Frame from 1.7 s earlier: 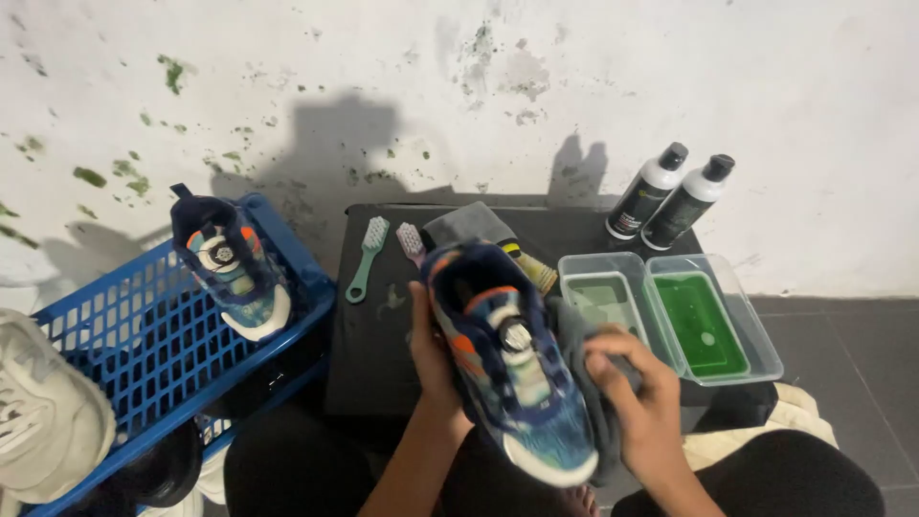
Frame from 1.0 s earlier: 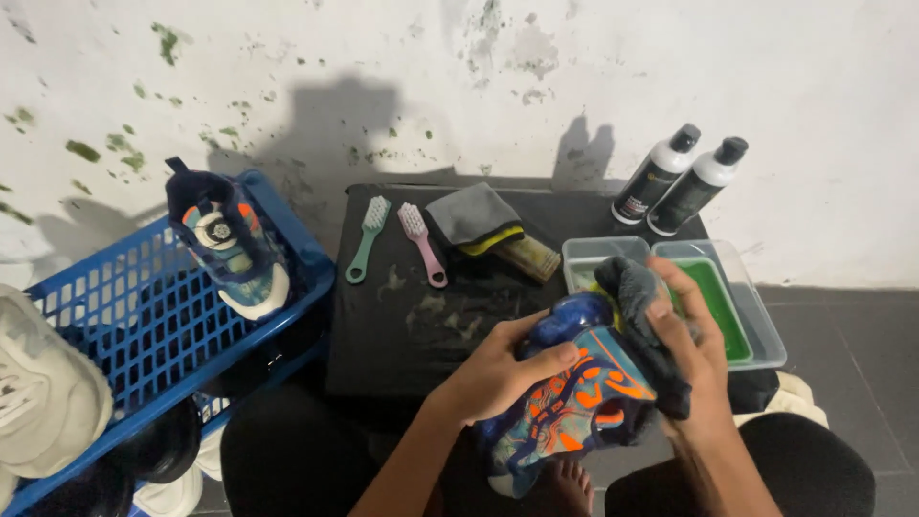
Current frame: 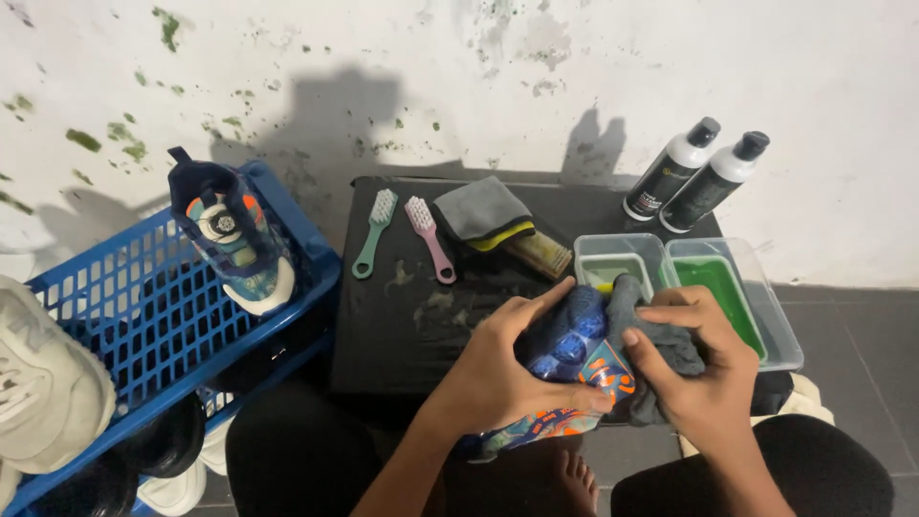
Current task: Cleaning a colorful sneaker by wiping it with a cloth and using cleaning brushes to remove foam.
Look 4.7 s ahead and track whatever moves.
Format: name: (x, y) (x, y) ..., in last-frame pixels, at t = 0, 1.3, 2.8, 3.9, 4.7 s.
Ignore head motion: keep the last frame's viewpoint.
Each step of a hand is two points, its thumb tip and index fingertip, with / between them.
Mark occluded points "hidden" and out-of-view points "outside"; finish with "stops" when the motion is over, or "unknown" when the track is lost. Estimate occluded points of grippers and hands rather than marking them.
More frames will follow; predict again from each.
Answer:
blue and orange patterned sneaker: (563, 376) (578, 376) (567, 383) (578, 390) (545, 356)
dark gray and yellow cloth: (649, 345) (646, 357) (636, 372) (661, 359) (632, 343)
left hand: (599, 411)/(567, 291) (612, 413)/(587, 296) (580, 409)/(603, 292) (616, 403)/(594, 297) (566, 309)/(537, 268)
right hand: (627, 341)/(641, 319) (636, 344)/(641, 319) (608, 412)/(604, 368) (644, 342)/(636, 319) (558, 402)/(563, 384)

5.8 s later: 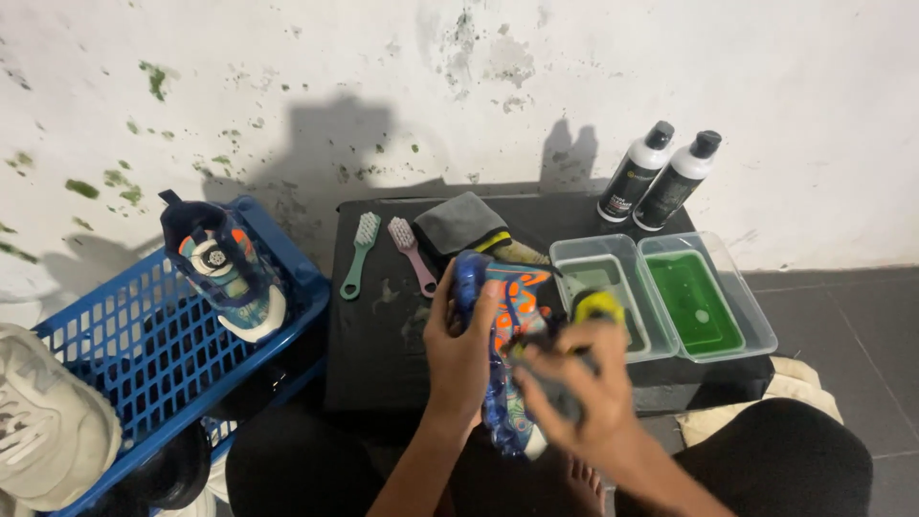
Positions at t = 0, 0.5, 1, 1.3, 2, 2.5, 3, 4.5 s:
blue and orange patterned sneaker: (505, 337) (480, 326) (478, 321) (456, 312) (491, 327) (527, 372) (533, 396) (569, 404)
dark gray and yellow cloth: (574, 352) (555, 375) (566, 367) (572, 368) (616, 387) (594, 417) (605, 428) (664, 359)
left hand: (492, 293)/(465, 263) (436, 286)/(450, 270) (425, 288)/(453, 273) (379, 299)/(430, 261) (403, 308)/(467, 274) (472, 313)/(516, 290) (531, 293)/(529, 282) (557, 352)/(583, 357)
right hand: (520, 378)/(530, 354) (512, 411)/(516, 390) (534, 372)/(544, 353) (538, 375)/(547, 358) (608, 377)/(586, 338) (566, 413)/(567, 391) (576, 423)/(583, 392) (632, 355)/(632, 351)

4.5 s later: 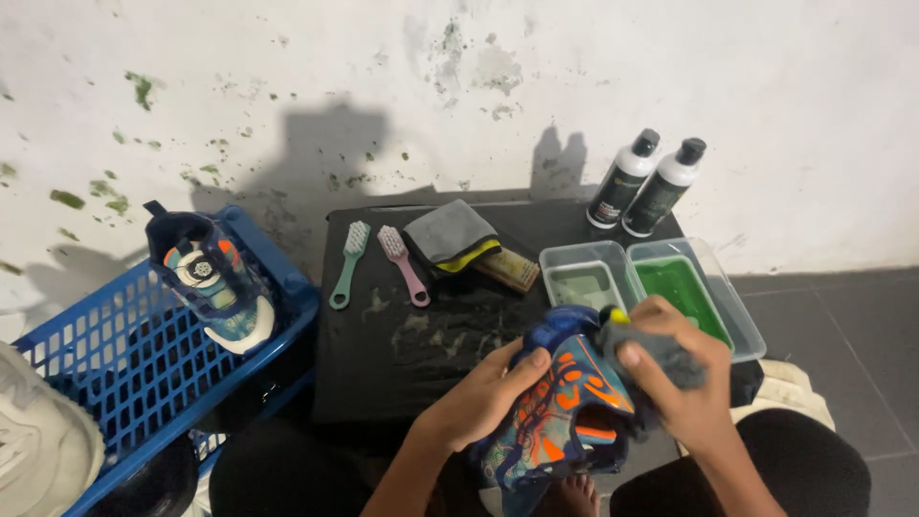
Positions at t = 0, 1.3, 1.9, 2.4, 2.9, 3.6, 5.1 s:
blue and orange patterned sneaker: (557, 405) (559, 407) (556, 400) (548, 394) (547, 398) (461, 317) (499, 360)
dark gray and yellow cloth: (649, 359) (652, 353) (673, 355) (665, 375) (669, 380) (563, 436) (612, 393)
left hand: (544, 354)/(571, 358) (549, 377)/(560, 340) (545, 375)/(557, 338) (554, 376)/(559, 327) (551, 369)/(552, 321) (382, 306)/(431, 282) (413, 301)/(480, 291)
right hand: (618, 356)/(618, 351) (615, 357)/(630, 351) (610, 365)/(623, 354) (592, 389)/(605, 368) (590, 383)/(599, 360) (501, 447)/(507, 426) (577, 347)/(553, 360)

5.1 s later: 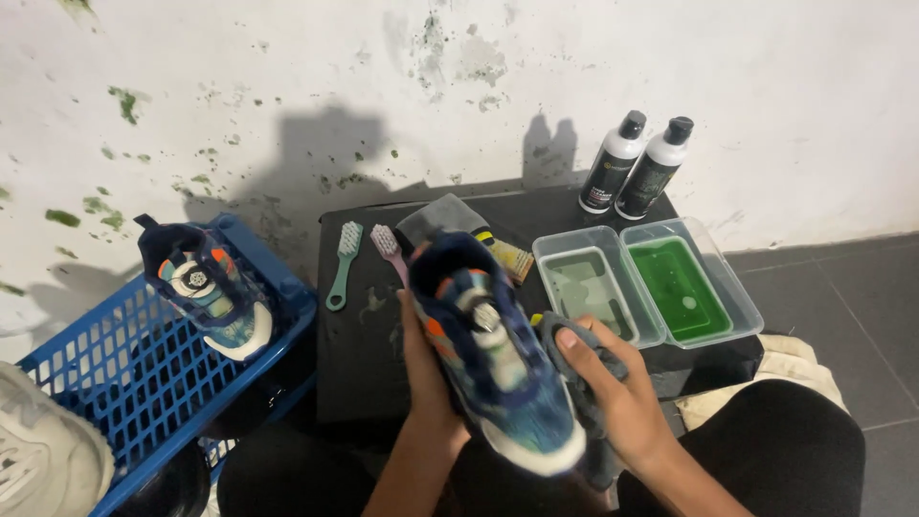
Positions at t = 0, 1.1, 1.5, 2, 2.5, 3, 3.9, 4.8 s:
blue and orange patterned sneaker: (491, 352) (412, 313) (425, 302) (365, 299) (346, 291) (369, 300) (425, 306) (471, 346)
dark gray and yellow cloth: (582, 381) (500, 372) (508, 370) (594, 202) (503, 200) (529, 211) stops
light gray and yellow cloth: (442, 221) (442, 221) (442, 221) (442, 221) (442, 221) (441, 221) (465, 157) (432, 290)
left hand: (401, 298)/(468, 284) (315, 353)/(353, 284) (326, 346)/(371, 284) (237, 305)/(304, 273) (193, 277)/(290, 246) (273, 261)/(334, 243) (379, 275)/(393, 252) (438, 302)/(427, 259)
right hand: (567, 334)/(544, 349) (492, 412)/(525, 349) (502, 399)/(498, 357) (630, 149)/(631, 130) (521, 211)/(509, 178) (451, 218)/(478, 220) (545, 138)/(529, 109) (472, 338)/(440, 269)

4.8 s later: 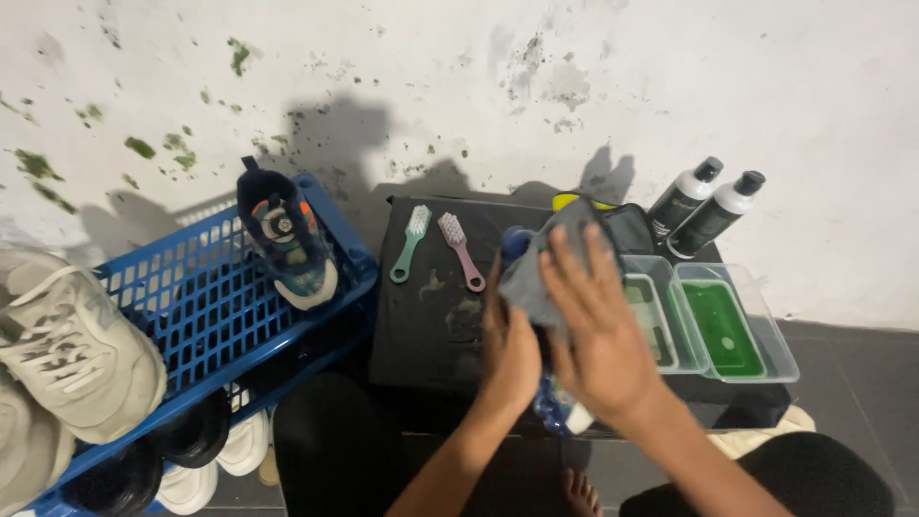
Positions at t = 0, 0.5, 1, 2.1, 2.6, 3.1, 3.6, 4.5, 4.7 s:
blue and orange patterned sneaker: (543, 337) (544, 316) (529, 294) (528, 324) (588, 373) (578, 345) (581, 338) (580, 342) (582, 350)
light gray and yellow cloth: (557, 270) (571, 306) (538, 382) (593, 357) (670, 332) (664, 386) (630, 386) (634, 366) (650, 328)
left hand: (521, 291)/(510, 250) (529, 295)/(507, 249) (489, 288)/(497, 255) (481, 297)/(500, 274) (516, 309)/(560, 309) (515, 294)/(542, 287) (594, 336)/(571, 303) (584, 360)/(570, 310) (594, 359)/(570, 314)
right hand: (551, 328)/(542, 258) (561, 349)/(569, 274) (555, 420)/(546, 343) (587, 382)/(583, 332) (656, 348)/(625, 316) (657, 386)/(622, 360) (606, 427)/(633, 351) (615, 392)/(632, 327) (625, 357)/(650, 297)

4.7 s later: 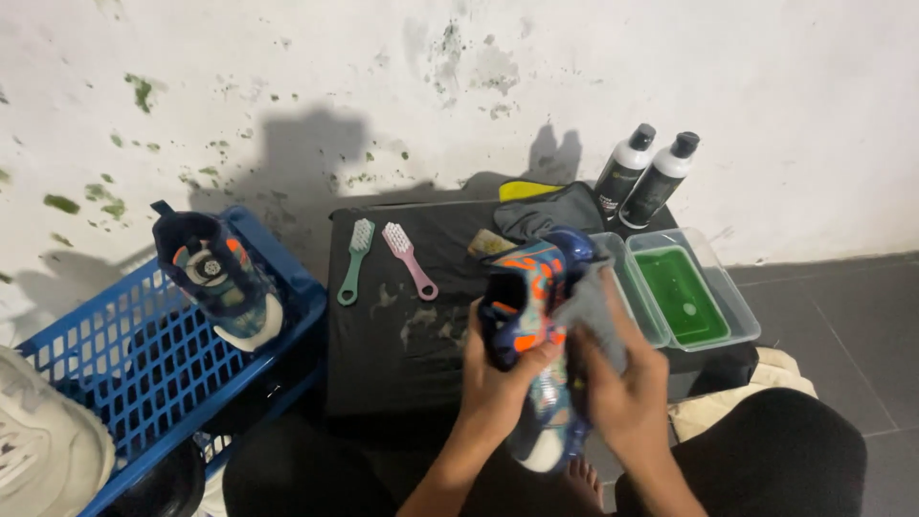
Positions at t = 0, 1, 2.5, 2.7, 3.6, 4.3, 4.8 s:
blue and orange patterned sneaker: (538, 342) (486, 300) (532, 357) (529, 346) (601, 340) (568, 365) (586, 396)
light gray and yellow cloth: (592, 316) (537, 412) (607, 304) (592, 389) (708, 298) (644, 370) (663, 307)
left hand: (550, 350)/(523, 306) (485, 314)/(466, 282) (508, 341)/(537, 326) (514, 333)/(538, 320) (584, 396)/(576, 307) (565, 406)/(606, 344) (560, 410)/(627, 382)
right hand: (582, 344)/(601, 277) (562, 460)/(539, 385) (590, 345)/(574, 322) (577, 406)/(570, 380) (711, 322)/(755, 265) (640, 400)/(618, 337) (662, 299)/(641, 319)

